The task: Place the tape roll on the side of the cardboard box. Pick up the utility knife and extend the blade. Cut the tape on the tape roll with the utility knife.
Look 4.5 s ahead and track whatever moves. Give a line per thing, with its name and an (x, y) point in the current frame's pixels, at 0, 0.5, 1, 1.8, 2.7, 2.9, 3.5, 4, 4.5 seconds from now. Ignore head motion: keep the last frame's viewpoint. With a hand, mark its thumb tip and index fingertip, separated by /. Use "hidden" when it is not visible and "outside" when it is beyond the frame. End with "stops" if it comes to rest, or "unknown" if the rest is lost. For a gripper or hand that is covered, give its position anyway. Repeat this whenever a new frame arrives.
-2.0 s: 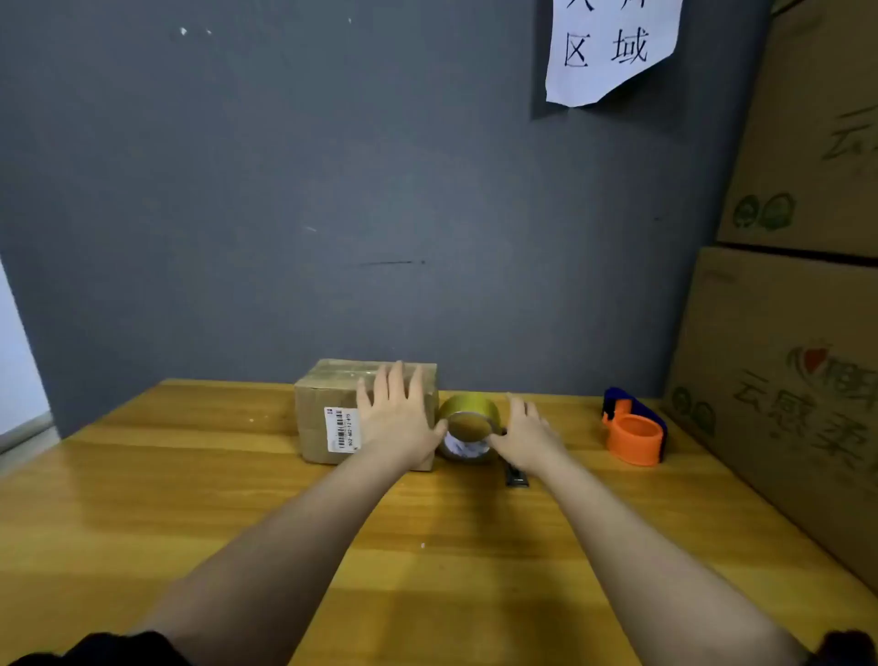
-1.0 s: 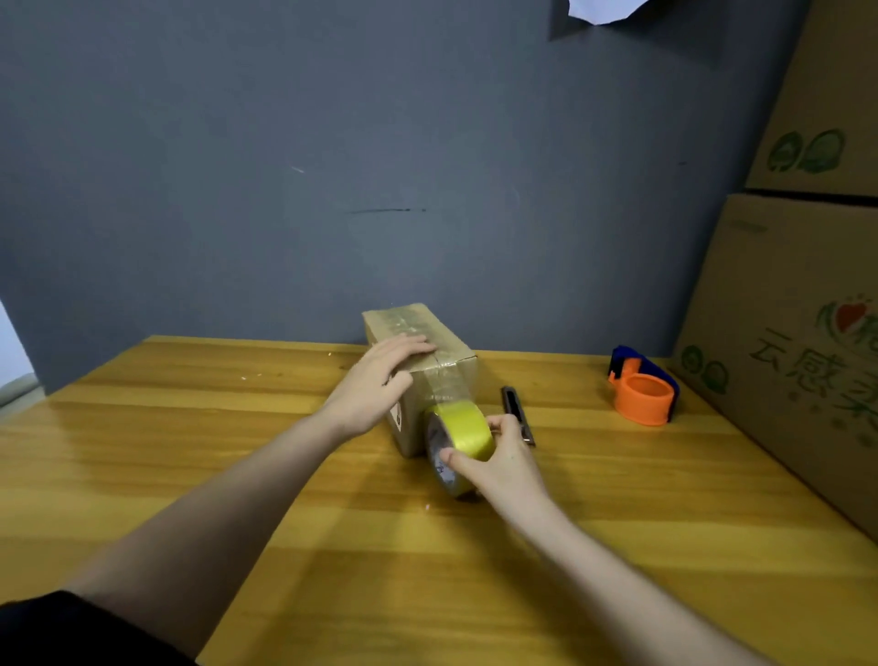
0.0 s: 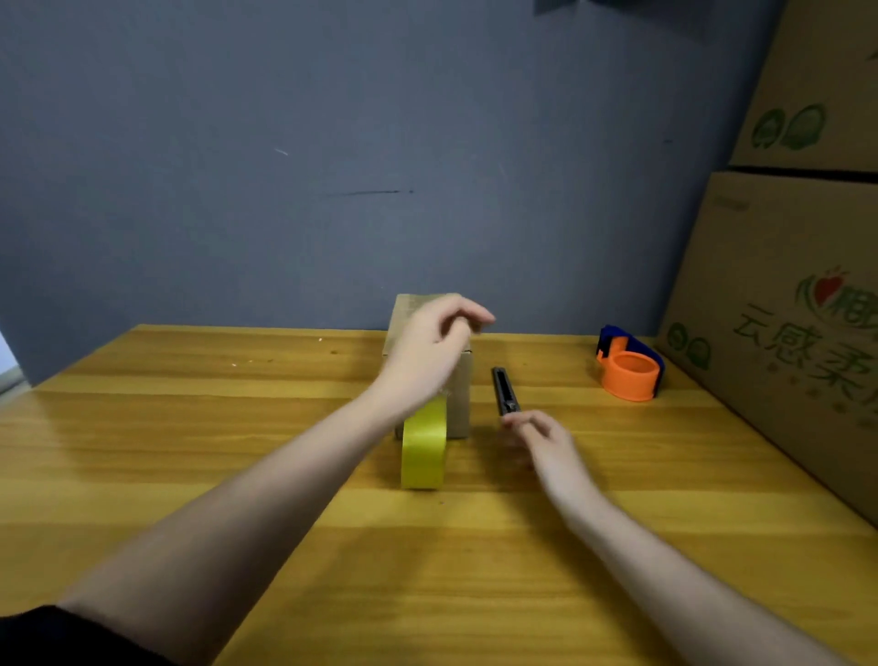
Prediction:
black utility knife: (506, 395) (515, 398) (574, 405) (569, 426) (561, 417) (568, 426) (571, 412) (502, 397) (476, 395)
left hand: (457, 321)/(490, 316) (509, 381)/(527, 383) (541, 407)/(540, 393) (535, 399)/(558, 395) (547, 406)/(572, 399) (548, 402)/(575, 398) (513, 399)/(533, 405) (433, 405)/(404, 331) (452, 423)/(414, 340)
right hand: (516, 423)/(495, 421) (541, 385)/(532, 390) (572, 411)/(557, 408) (573, 429)/(578, 447) (562, 419)/(567, 448) (570, 411)/(561, 444) (567, 405)/(553, 414) (500, 395)/(491, 397) (488, 404)/(487, 387)

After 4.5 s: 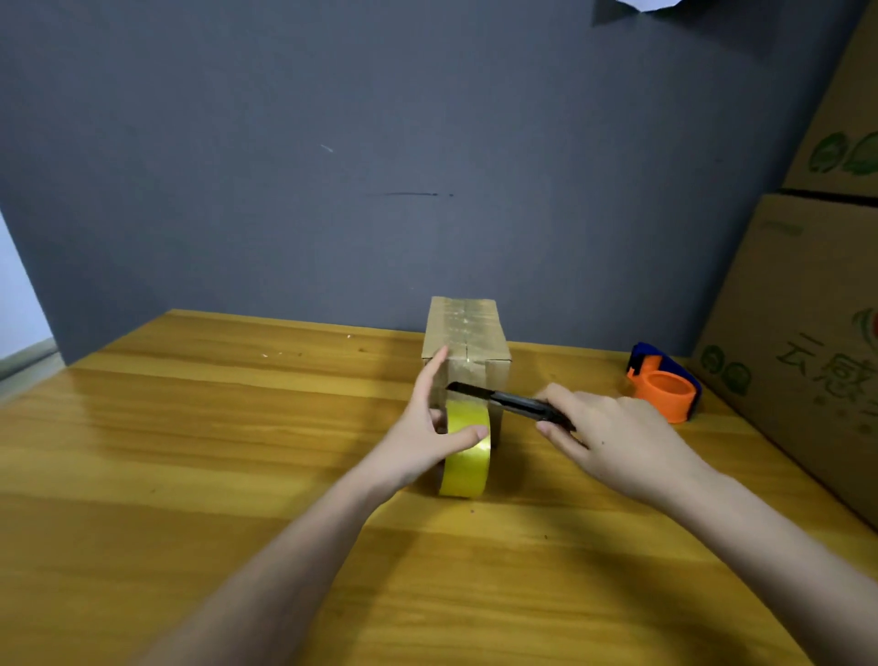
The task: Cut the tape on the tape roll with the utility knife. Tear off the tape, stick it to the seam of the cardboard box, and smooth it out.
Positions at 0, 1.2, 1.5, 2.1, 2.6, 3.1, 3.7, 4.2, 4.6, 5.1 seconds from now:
yellowish tape roll: (466, 448) (466, 448) (466, 449) (467, 448) (464, 447) (457, 453) (553, 451) (583, 454) (590, 457) (590, 457)
black utility knife: (521, 406) (527, 415) (528, 415) (533, 414) (533, 414) (552, 420) (650, 459) (683, 476) (687, 483) (694, 492)
left hand: (492, 432)/(456, 345) (489, 433)/(455, 346) (491, 434)/(457, 346) (492, 435)/(458, 345) (491, 435)/(454, 344) (473, 432)/(459, 371) (611, 454)/(604, 438) (644, 487)/(625, 476) (545, 421)/(547, 396) (434, 366)/(460, 334)
right hand: (533, 417)/(531, 399) (577, 441)/(554, 409) (582, 441)/(554, 410) (583, 446)/(562, 417) (586, 445)/(565, 418) (568, 440)/(575, 429) (637, 471)/(644, 438) (670, 470)/(684, 461) (635, 427)/(627, 418) (469, 392)/(488, 368)

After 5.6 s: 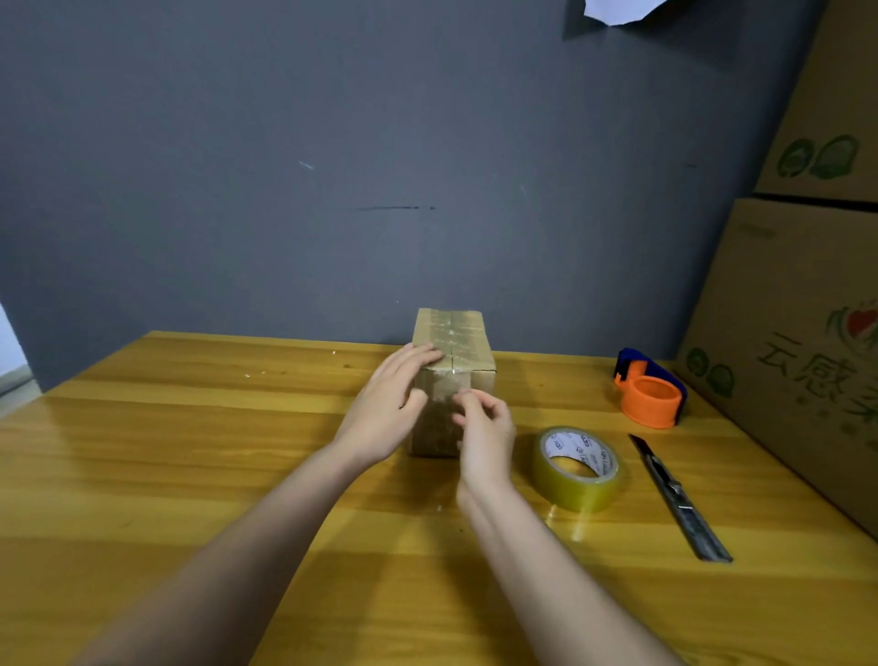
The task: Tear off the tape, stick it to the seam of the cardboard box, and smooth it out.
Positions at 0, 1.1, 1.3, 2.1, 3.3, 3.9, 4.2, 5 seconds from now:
small cardboard box: (453, 380) (463, 407) stops
left hand: (414, 387)/(441, 350) (444, 370)/(470, 362) (463, 387)/(473, 366) (464, 437)/(461, 362) (481, 437)/(446, 356) (461, 400)/(449, 368) (464, 419)/(446, 370) (454, 399)/(449, 371)
right hand: (460, 390)/(463, 387) (476, 428)/(474, 426) (473, 435)/(475, 435) (467, 438)/(497, 458) (478, 423)/(478, 375) (475, 398)/(477, 379) (470, 411)/(478, 378) (464, 400)/(479, 381)

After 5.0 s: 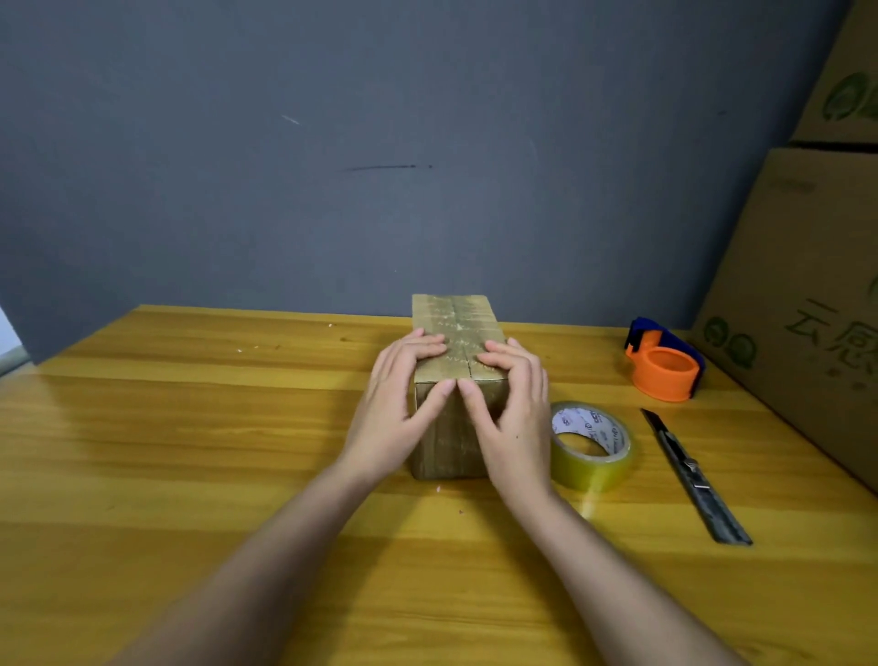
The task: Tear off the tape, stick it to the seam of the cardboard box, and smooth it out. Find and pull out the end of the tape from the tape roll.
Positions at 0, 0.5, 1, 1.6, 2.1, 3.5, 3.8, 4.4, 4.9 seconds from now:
small cardboard box: (457, 384) (460, 385) (461, 386) (446, 371) stops
yellowish tape roll: (590, 445) (590, 445) (590, 445) (590, 445) (590, 445) (592, 407) stops
left hand: (452, 375)/(447, 344) (463, 422)/(445, 342) (464, 439)/(443, 340) (446, 418)/(393, 317) (541, 460)/(553, 404) (577, 400)/(617, 387) (585, 412)/(619, 388) (571, 391)/(626, 417) (584, 400)/(627, 400)
right hand: (463, 376)/(480, 355) (462, 407)/(479, 352) (475, 412)/(484, 343) (453, 404)/(492, 319) (572, 381)/(568, 362) (605, 408)/(617, 358) (616, 403)/(611, 367) (610, 398)/(619, 361) (610, 400)/(621, 363)

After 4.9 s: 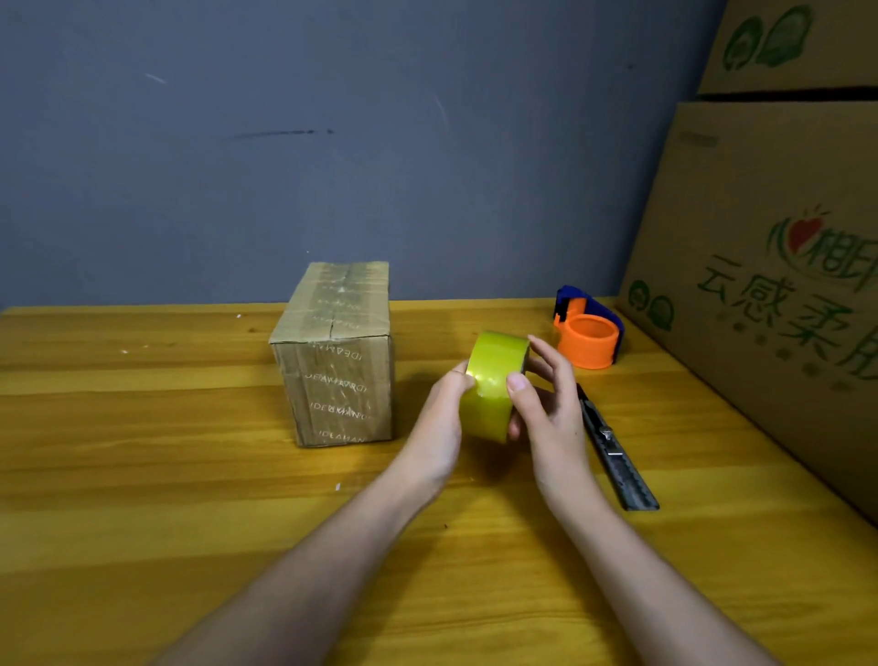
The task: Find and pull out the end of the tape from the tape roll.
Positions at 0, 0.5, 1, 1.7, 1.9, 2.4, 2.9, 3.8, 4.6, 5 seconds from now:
yellowish tape roll: (494, 386) (495, 386) (494, 386) (497, 384) (497, 384) (502, 380) (482, 392) (474, 395) (487, 396) (497, 405)
left hand: (479, 376)/(524, 373) (480, 368)/(520, 369) (478, 367)/(517, 371) (481, 370)/(524, 372) (481, 380)/(519, 375) (529, 419)/(499, 373) (503, 417)/(482, 355) (492, 435)/(485, 369) (503, 424)/(486, 356) (519, 434)/(501, 367)
right hand: (508, 374)/(524, 334) (510, 376)/(521, 333) (511, 375)/(521, 333) (510, 372)/(522, 332) (514, 374)/(524, 330) (519, 368)/(535, 332) (485, 396)/(481, 364) (499, 385)/(497, 380) (483, 397)/(492, 370) (507, 379)/(509, 382)

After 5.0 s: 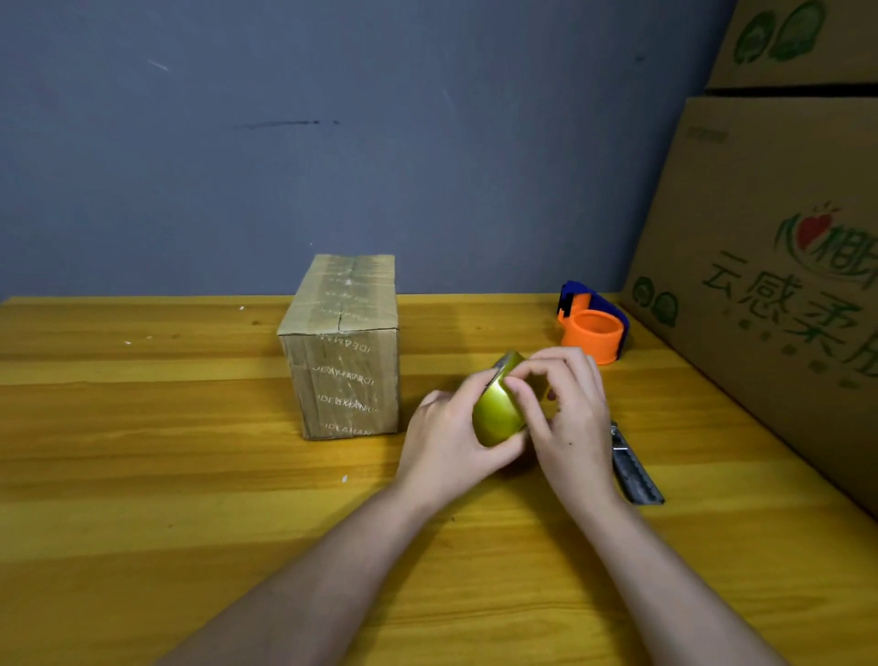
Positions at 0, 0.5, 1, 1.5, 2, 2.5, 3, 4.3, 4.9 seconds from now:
yellowish tape roll: (505, 400) (498, 394) (496, 393) (515, 425) (493, 437) (479, 438) (496, 445) (497, 457) (497, 459)
left hand: (527, 428)/(509, 361) (516, 421)/(499, 364) (518, 421)/(495, 359) (528, 424)/(500, 434) (518, 439)/(498, 436) (510, 395)/(501, 413) (509, 409)/(513, 421) (507, 334)/(504, 328) (511, 324)/(509, 327)
right hand: (516, 374)/(517, 377) (507, 377)/(515, 379) (518, 378)/(518, 376) (546, 363)/(551, 362) (520, 368)/(526, 363) (523, 329)/(531, 321) (517, 301)/(529, 297) (491, 302)/(500, 296) (512, 320)/(512, 271)

